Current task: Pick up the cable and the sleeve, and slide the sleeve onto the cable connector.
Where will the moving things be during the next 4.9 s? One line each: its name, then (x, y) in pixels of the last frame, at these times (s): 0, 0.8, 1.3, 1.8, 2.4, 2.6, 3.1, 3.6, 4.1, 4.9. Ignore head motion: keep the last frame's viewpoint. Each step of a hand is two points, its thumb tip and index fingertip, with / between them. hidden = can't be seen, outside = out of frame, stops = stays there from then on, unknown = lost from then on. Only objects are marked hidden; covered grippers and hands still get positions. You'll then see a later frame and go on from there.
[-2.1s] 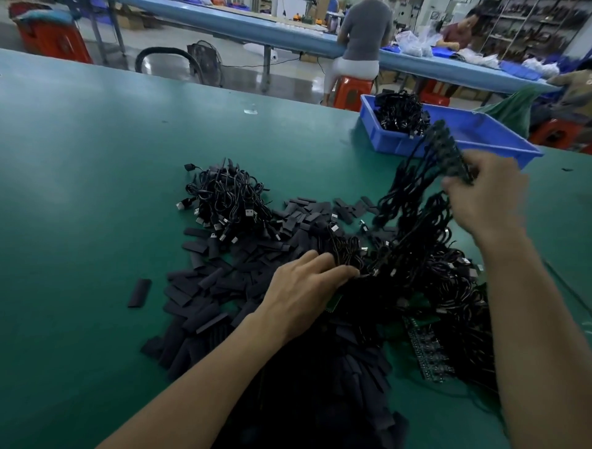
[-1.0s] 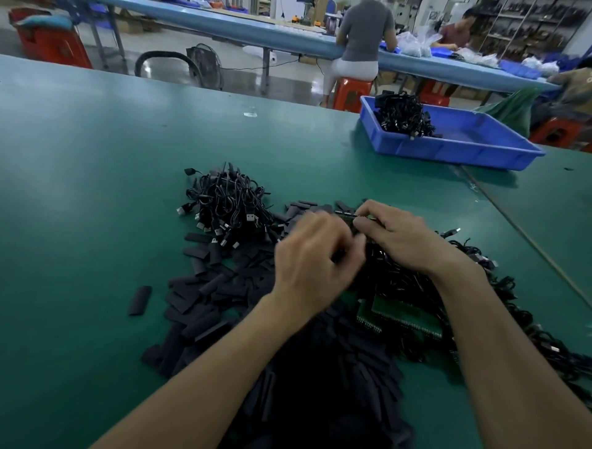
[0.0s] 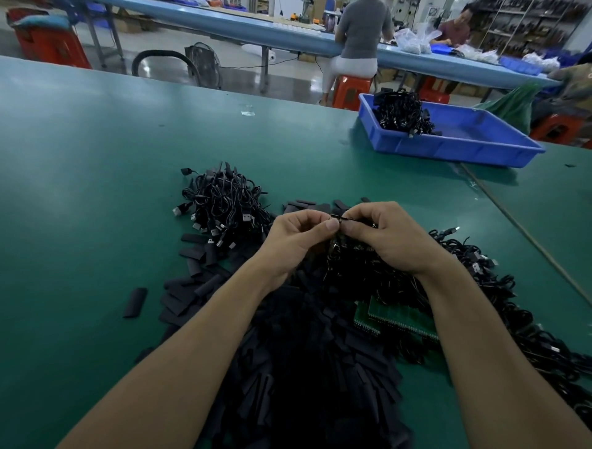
green circuit board strip with attached black cables: (354, 250) (405, 201) (385, 248) stops
black USB cable with small circuit board: (331, 241) (276, 182) (272, 239) (280, 232) (286, 235) (291, 230) (296, 233) (293, 236) stops
flat black sleeve: hidden hidden hidden (318, 246) (315, 234) (320, 233) (323, 235) (318, 237) (314, 242) (319, 235)
left hand: (338, 225)/(339, 229) (268, 152)/(287, 167) (279, 221)/(276, 227) (279, 237)/(276, 238) (280, 228)/(283, 236) (284, 224)/(286, 233) (290, 223)/(292, 235) (289, 225)/(293, 234) (294, 231)/(288, 232) (293, 225)/(285, 228)
right hand: (336, 223)/(336, 231) (406, 172)/(408, 163) (317, 258)/(323, 262) (316, 250)/(317, 253) (302, 235)/(300, 218) (307, 231)/(305, 220) (309, 235)/(307, 221) (303, 241)/(301, 222) (302, 249)/(299, 230) (304, 240)/(307, 225)

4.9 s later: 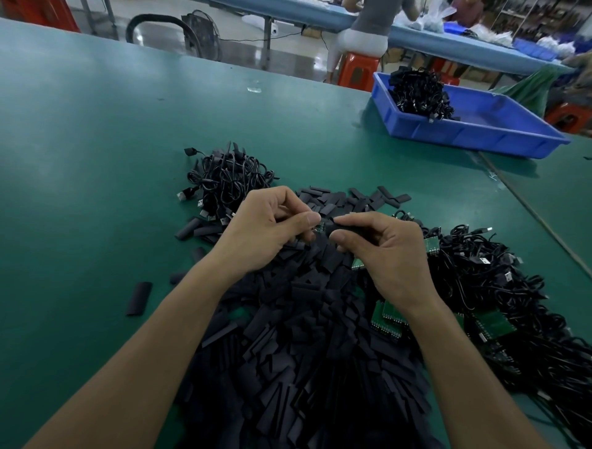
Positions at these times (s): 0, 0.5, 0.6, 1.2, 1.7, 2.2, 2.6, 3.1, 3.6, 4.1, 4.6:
green circuit board strip with attached black cables: (432, 245) (432, 245) (432, 245) (432, 245) (432, 245) (432, 245) (432, 245) (377, 261) (378, 240) (379, 240) (385, 252)
black USB cable with small circuit board: (316, 230) (312, 232) (316, 228) (318, 232) (319, 235) (323, 233) (319, 229) (244, 174) (236, 173) hidden hidden
flat black sleeve: (350, 230) (344, 229) (347, 229) (347, 231) (345, 233) (341, 211) (333, 205) (242, 129) hidden hidden hidden
left hand: (317, 216)/(308, 219) (320, 211)/(311, 221) (314, 210)/(308, 223) (318, 221)/(313, 243) (318, 226)/(312, 252) (319, 226)/(316, 253) (320, 220)/(314, 250) (244, 144)/(254, 158) (222, 129)/(204, 138) (368, 232)/(358, 227) (360, 240)/(352, 238)
right hand: (333, 235)/(336, 218) (326, 233)/(331, 216) (331, 231)/(335, 216) (334, 231)/(338, 219) (329, 235)/(333, 221) (333, 219)/(357, 191) (325, 213)/(341, 185) (376, 277)/(358, 248) (384, 222)/(372, 223) (383, 217)/(379, 221) (361, 228)/(366, 239)

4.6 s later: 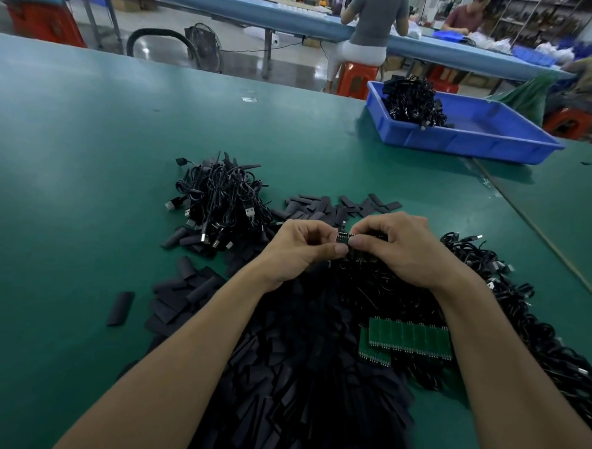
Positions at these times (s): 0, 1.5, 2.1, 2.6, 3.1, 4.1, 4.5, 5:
green circuit board strip with attached black cables: (365, 262) (343, 280) stops
black USB cable with small circuit board: (339, 244) (297, 219) (304, 234) (308, 234) (312, 237) (310, 245) stops
flat black sleeve: hidden hidden (322, 241) (344, 233) (349, 237) (343, 240) stops
left hand: (344, 250)/(335, 247) (287, 213)/(297, 213) (294, 228)/(297, 227) (300, 228)/(305, 237) (306, 230)/(309, 239) (304, 234)/(314, 241) (312, 237)/(310, 238) (311, 241)/(306, 258)
right hand: (344, 238)/(347, 248) (301, 267)/(317, 253) (322, 246)/(316, 236) (331, 236)/(331, 219) (335, 234)/(334, 225) (331, 244)/(328, 231) (328, 242)/(324, 232) (324, 242)/(321, 229)

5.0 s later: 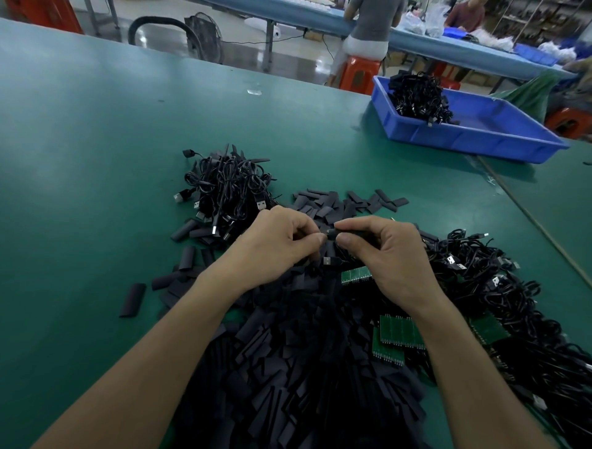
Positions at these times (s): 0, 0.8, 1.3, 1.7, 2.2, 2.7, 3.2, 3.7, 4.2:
green circuit board strip with attached black cables: (358, 275) (358, 275) (358, 275) (358, 275) (372, 269) (365, 260) (376, 263) (377, 268) (382, 268)
black USB cable with small circuit board: (325, 242) (324, 242) (323, 242) (323, 236) (242, 152) (239, 170) (235, 177) hidden hidden
flat black sleeve: (354, 236) (341, 217) (337, 218) (357, 205) (247, 117) hidden hidden hidden hidden
left hand: (323, 235)/(318, 251) (323, 235)/(325, 249) (323, 232)/(325, 252) (345, 245)/(335, 234) (259, 152)/(254, 164) (241, 147)/(227, 152) (361, 248)/(355, 241) (363, 255)/(349, 251) (366, 250)/(356, 249)
right hand: (337, 236)/(334, 223) (339, 223)/(354, 199) (337, 224)/(352, 198) (355, 208)/(368, 195) (356, 286)/(352, 252) (362, 240)/(355, 241) (368, 239)/(363, 241) (355, 243)/(356, 246) (359, 243)/(361, 249)

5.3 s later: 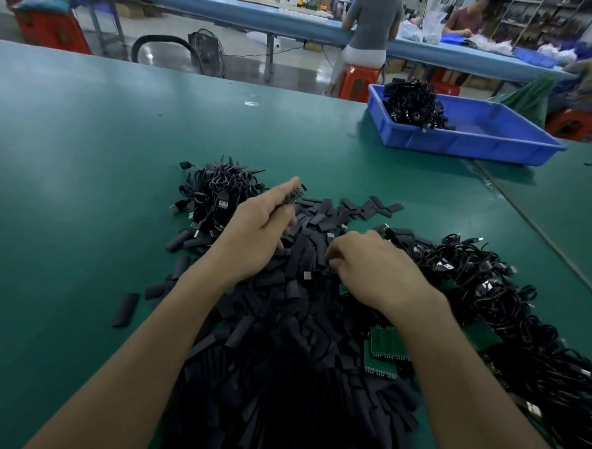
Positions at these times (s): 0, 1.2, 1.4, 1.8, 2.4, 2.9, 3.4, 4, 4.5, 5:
black USB cable with small circuit board: (290, 204) (300, 226) (303, 229) (305, 229) (306, 232) (306, 234) (305, 242) stops
flat black sleeve: hidden (335, 225) (339, 227) (349, 227) (345, 230) (344, 229) (338, 236) (340, 236) (337, 237) (324, 217)
left hand: (285, 205)/(294, 171) (291, 220)/(294, 219) (295, 224)/(300, 224) (297, 224)/(302, 227) (301, 225)/(303, 232) (301, 230)/(306, 231) (309, 235)/(302, 233) (304, 232)/(300, 246) (308, 235)/(306, 248) (308, 228)/(309, 244)
right hand: (332, 255)/(333, 255) (325, 224)/(315, 213) (322, 232)/(322, 214) (328, 225)/(328, 214) (323, 227)/(327, 216) (322, 232)/(323, 216) (319, 238)/(317, 226) (320, 237)/(318, 222) (318, 238)/(316, 220) (323, 222)/(336, 199)

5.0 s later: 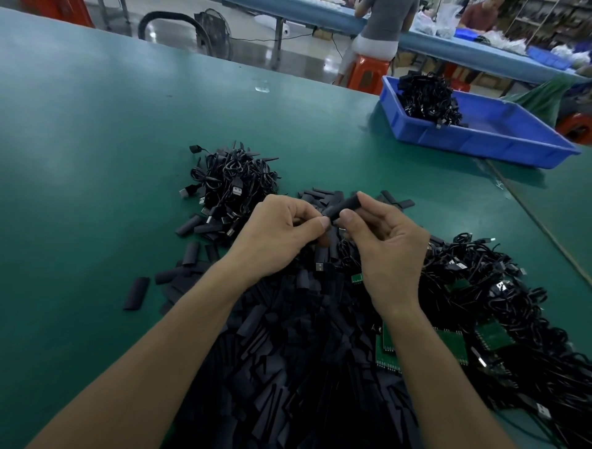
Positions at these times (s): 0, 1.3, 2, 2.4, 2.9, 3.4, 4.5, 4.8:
green circuit board strip with attached black cables: (357, 278) (357, 278) (379, 271) (372, 258) (382, 271) (393, 269) (458, 284) (458, 284)
black USB cable with small circuit board: (324, 233) (338, 223) (247, 158) (244, 171) hidden hidden hidden hidden
flat black sleeve: (343, 207) (373, 184) (250, 141) hidden hidden hidden hidden hidden
black USB cable with small circuit board: hidden hidden hidden hidden (363, 254) (372, 253) (313, 208) (308, 204)
left hand: (325, 218)/(326, 235) (357, 226)/(348, 225) (248, 141)/(240, 141) (362, 215)/(356, 208) (373, 249)/(366, 252) (382, 238)/(382, 244) (305, 209)/(310, 205) (304, 203)/(308, 194)
right hand: (342, 212)/(357, 190) (360, 180)/(380, 172) (369, 269)/(362, 263) (372, 247)/(369, 247) (373, 252)/(369, 254) (384, 247)/(376, 247) (319, 252)/(326, 238) (314, 251)/(316, 236)

